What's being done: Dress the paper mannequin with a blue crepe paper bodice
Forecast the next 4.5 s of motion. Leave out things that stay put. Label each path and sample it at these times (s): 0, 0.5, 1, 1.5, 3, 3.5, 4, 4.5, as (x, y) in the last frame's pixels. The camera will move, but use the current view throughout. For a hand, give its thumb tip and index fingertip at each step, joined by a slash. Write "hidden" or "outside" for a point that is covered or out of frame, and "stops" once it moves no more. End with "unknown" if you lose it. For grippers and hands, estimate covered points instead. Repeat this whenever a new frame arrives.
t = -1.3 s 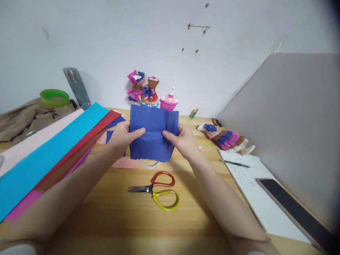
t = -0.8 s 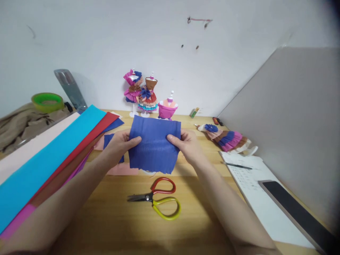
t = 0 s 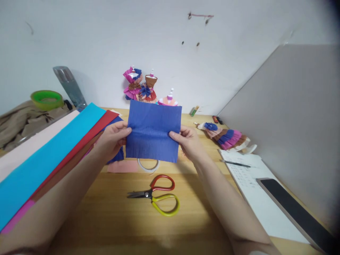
wide blue crepe paper sheet: (153, 132) (155, 133) (155, 139) (161, 152) (147, 147) (147, 150) stops
left hand: (135, 130)/(135, 129) (136, 131)/(130, 132) (136, 130)/(130, 128) (142, 137)/(142, 136) (137, 135)/(133, 137) (136, 142)/(135, 135) (135, 141)/(133, 139) (136, 140)/(134, 138)
right hand: (168, 134)/(169, 134) (174, 129)/(172, 128) (177, 133)/(175, 129) (173, 141)/(168, 139) (162, 140)/(164, 139) (161, 145)/(159, 143) (160, 146)/(163, 144) (158, 148)/(163, 151)

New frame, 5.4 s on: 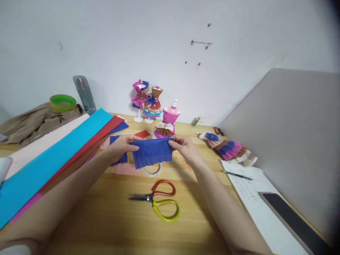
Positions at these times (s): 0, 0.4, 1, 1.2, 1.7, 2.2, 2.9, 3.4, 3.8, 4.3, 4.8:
wide blue crepe paper sheet: (152, 152) (153, 155) (152, 152) (152, 152) (150, 149) (150, 147) (96, 136) (102, 146) (98, 141) stops
narrow blue crepe paper strip: (120, 155) (120, 155) (120, 155) (120, 155) (120, 155) (120, 155) (120, 155) (120, 155) (120, 155) (149, 156) (153, 148)
left hand: (141, 150)/(144, 142) (145, 150)/(144, 150) (142, 144)/(139, 145) (141, 141)/(139, 141) (136, 133)/(137, 136) (137, 135)/(136, 134) (79, 134)/(85, 135) (101, 140)/(104, 140) (121, 144)/(124, 148) (142, 152)/(148, 143) (144, 141)/(139, 139)
right hand: (166, 141)/(169, 145) (165, 143)/(169, 146) (167, 139)/(169, 144) (168, 138)/(169, 143) (169, 139)/(170, 143) (169, 139)/(166, 140) (143, 174)/(140, 176) (142, 174)/(140, 179) (145, 168)/(141, 172) (153, 153)/(151, 151) (166, 144)/(167, 141)

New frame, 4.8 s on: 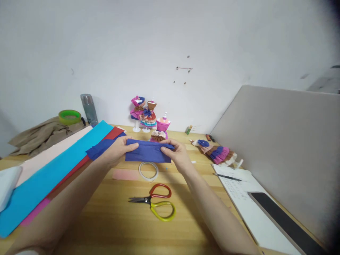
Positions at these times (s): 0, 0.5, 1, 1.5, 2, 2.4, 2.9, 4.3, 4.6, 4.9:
narrow blue crepe paper strip: (149, 151) (159, 131) (165, 127) (163, 126) (165, 122) (165, 114) (168, 114) (163, 119) stops
left hand: (142, 145)/(138, 144) (150, 125)/(148, 123) (152, 125)/(150, 122) (151, 125)/(150, 124) (153, 123)/(150, 124) (150, 111)/(149, 110) (152, 112)/(150, 114) (154, 116)/(152, 112) stops
right hand: (160, 148)/(161, 146) (174, 129)/(172, 129) (176, 132)/(175, 127) (177, 128)/(177, 132) (183, 124)/(183, 128) (186, 113)/(185, 119) (186, 119)/(184, 122) (181, 123)/(181, 123) (179, 122)/(181, 119) (179, 122)/(184, 115)

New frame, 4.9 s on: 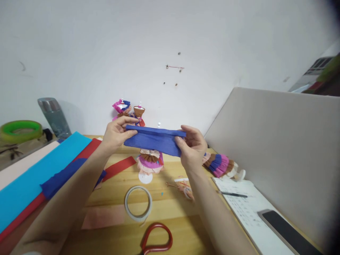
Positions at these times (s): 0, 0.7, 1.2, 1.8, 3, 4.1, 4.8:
left hand: (139, 132)/(138, 122) (133, 131)/(136, 125) (124, 130)/(133, 135) (138, 132)/(138, 129) (136, 135)/(132, 136) (134, 136)/(133, 139) (140, 138)/(140, 139)
right hand: (175, 136)/(181, 127) (177, 138)/(175, 138) (179, 136)/(175, 140) (174, 137)/(172, 131) (171, 143)/(173, 146) (175, 145)/(176, 148) (175, 144)/(177, 146)

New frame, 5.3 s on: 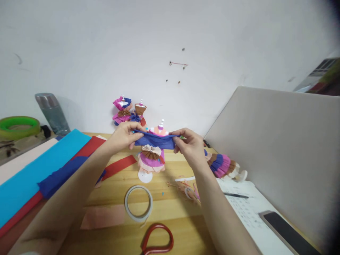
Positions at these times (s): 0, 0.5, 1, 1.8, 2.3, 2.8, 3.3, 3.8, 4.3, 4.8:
right hand: (173, 137)/(171, 135) (175, 138)/(171, 135) (171, 138)/(170, 137) (169, 140)/(170, 141) (170, 138)/(170, 139) (169, 136)/(168, 137) (165, 140)/(165, 136) (171, 136)/(171, 139) stops

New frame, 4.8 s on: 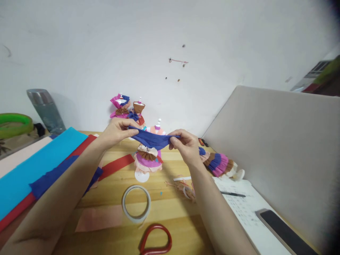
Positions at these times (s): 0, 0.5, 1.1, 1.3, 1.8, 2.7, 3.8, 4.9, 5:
narrow blue crepe paper strip: (152, 140) (154, 141) (153, 143) (153, 143) (154, 144) (153, 150) (153, 154) (152, 142) (154, 142)
left hand: (140, 132)/(140, 132) (145, 132)/(146, 129) (146, 132)/(146, 129) (146, 132)/(146, 129) (148, 132)/(150, 123) (149, 137)/(147, 136) (150, 138)/(151, 135) (152, 135)/(152, 136) (153, 136)/(152, 137)
right hand: (169, 138)/(168, 138) (170, 135)/(165, 134) (163, 135)/(159, 132) (163, 135)/(159, 132) (162, 135)/(159, 131) (158, 136)/(157, 135) (158, 137)/(158, 138) (156, 140)/(160, 122) (159, 139)/(161, 121)

